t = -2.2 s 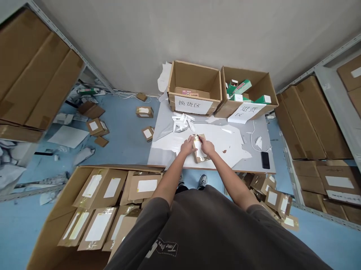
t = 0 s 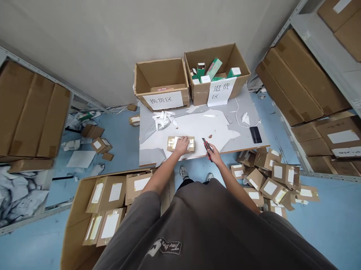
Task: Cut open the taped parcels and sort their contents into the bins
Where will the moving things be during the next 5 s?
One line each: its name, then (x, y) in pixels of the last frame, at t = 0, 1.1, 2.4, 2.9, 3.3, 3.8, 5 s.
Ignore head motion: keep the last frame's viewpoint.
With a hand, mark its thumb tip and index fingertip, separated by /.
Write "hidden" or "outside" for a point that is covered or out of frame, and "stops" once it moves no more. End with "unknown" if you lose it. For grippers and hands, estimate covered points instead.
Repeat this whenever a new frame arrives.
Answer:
red utility knife: (208, 148) (200, 147) (203, 154) (207, 148) (204, 150) (202, 148) (203, 147)
right hand: (207, 148)/(208, 143) (201, 148)/(201, 147) (202, 154)/(205, 157) (207, 146)/(206, 148) (203, 151)/(202, 148) (203, 149)/(202, 146) (204, 149)/(203, 145)

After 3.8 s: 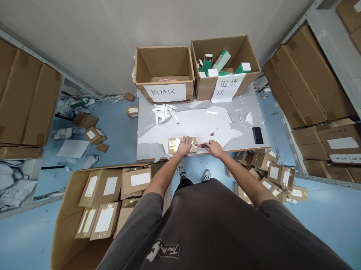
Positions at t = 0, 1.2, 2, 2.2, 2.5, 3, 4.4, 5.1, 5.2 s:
red utility knife: (203, 146) (204, 145) (206, 141) (212, 142) (209, 137) (206, 140) (201, 141) (203, 145) (203, 147)
left hand: (190, 145)/(191, 137) (191, 145)/(190, 137) (191, 147)/(190, 137) (186, 154)/(188, 137) (191, 141)/(179, 133) (183, 151)/(193, 143) (187, 149)/(189, 141) stops
right hand: (204, 147)/(203, 144) (206, 147)/(205, 143) (208, 143)/(208, 140) (213, 144)/(212, 141) (211, 137)/(208, 136) (205, 137)/(206, 138) (202, 142)/(202, 144) (199, 145)/(201, 149) (199, 146)/(201, 149)

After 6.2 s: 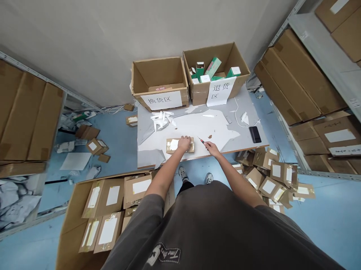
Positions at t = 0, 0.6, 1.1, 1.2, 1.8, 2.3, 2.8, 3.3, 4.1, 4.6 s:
small taped cardboard parcel: (180, 145) (180, 146) (180, 149) (181, 149) (181, 148) (179, 148) (187, 150) (187, 145) stops
red utility knife: (205, 143) (201, 147) (200, 146) (200, 145) (203, 143) (216, 137) (225, 138) stops
left hand: (188, 145)/(189, 140) (187, 144)/(189, 141) (188, 147)/(189, 145) (189, 148)/(190, 145) (188, 148)/(189, 144) (186, 143)/(184, 142) (186, 143)/(183, 144) (180, 136)/(179, 136) (179, 141)/(180, 139) (191, 151)/(184, 142)
right hand: (204, 142)/(204, 144) (202, 149)/(201, 148) (199, 148)/(200, 146) (200, 147)/(200, 146) (203, 145)/(203, 144) (218, 131)/(217, 136) (227, 135)/(225, 135) (186, 151)/(189, 143) (198, 146)/(202, 140) (194, 147)/(199, 142)

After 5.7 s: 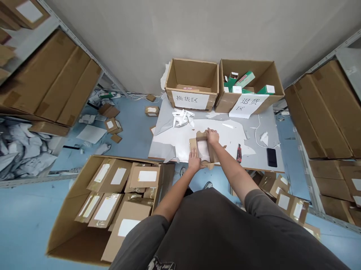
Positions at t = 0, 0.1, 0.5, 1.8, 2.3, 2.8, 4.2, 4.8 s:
small taped cardboard parcel: (204, 149) (202, 148) (200, 149) (184, 141) (185, 140) (182, 138) (184, 134) (184, 134)
translucent white wrapping sheet: (203, 149) (203, 149) (200, 149) (181, 141) (182, 141) (183, 134) (221, 144) (222, 142)
small pink and orange packet: hidden hidden hidden hidden hidden (184, 134) (218, 146) (217, 144)
left hand: (205, 167)/(198, 162) (205, 167)/(199, 162) (193, 162)/(199, 159) (180, 151)/(177, 145) (179, 152)/(177, 147) (180, 148)/(173, 135) (217, 148)/(213, 149) (220, 151)/(214, 142)
right hand: (207, 132)/(207, 129) (207, 133)/(206, 127) (208, 154)/(204, 149) (184, 141)/(189, 141) (183, 140)/(189, 140) (185, 134)/(190, 132) (224, 146)/(223, 145) (226, 150)/(225, 152)

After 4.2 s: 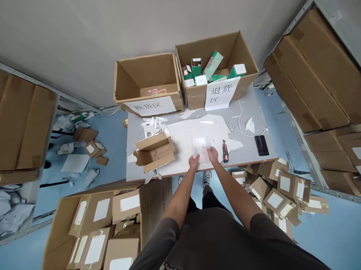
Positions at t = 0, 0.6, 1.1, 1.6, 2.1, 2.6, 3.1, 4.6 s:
small pink and orange packet: (201, 151) (200, 148) (190, 151) (190, 147) (190, 155) (190, 156) (191, 155) (168, 124)
left hand: (200, 153)/(198, 155) (205, 155)/(198, 146) (191, 156)/(185, 150) (191, 155)/(190, 152) (192, 159)/(188, 153) (175, 160)/(176, 162) (190, 162)/(189, 158) (181, 149)/(175, 138)
right hand: (208, 149)/(207, 148) (212, 151)/(211, 154) (217, 149)/(215, 151) (219, 149)/(218, 150) (225, 151)/(225, 150) (202, 155)/(203, 152) (193, 156)/(195, 156) (175, 147)/(176, 139)

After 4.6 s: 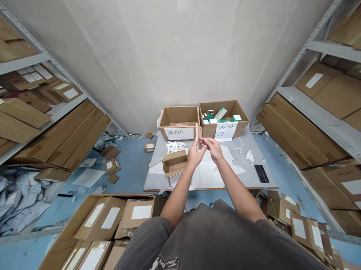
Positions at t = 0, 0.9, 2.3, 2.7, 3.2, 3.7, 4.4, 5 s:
translucent white wrapping sheet: (206, 175) (206, 175) (206, 175) (206, 175) (206, 175) (211, 171) (210, 167) (182, 154)
small pink and orange packet: (197, 136) (200, 137) (184, 118) (181, 124) (181, 125) (181, 125) hidden hidden
left hand: (205, 145)/(201, 141) (206, 145)/(200, 135) (181, 123)/(181, 114) (178, 122)/(176, 112) (190, 139)/(189, 129) (206, 180)/(203, 171) (205, 173)/(208, 170) (193, 164)/(191, 159)
right hand: (205, 139)/(203, 139) (205, 139)/(201, 140) (183, 125)/(182, 112) (183, 122)/(183, 111) (198, 138)/(199, 127) (216, 175)/(216, 166) (215, 169)/(213, 169) (193, 163)/(189, 163)

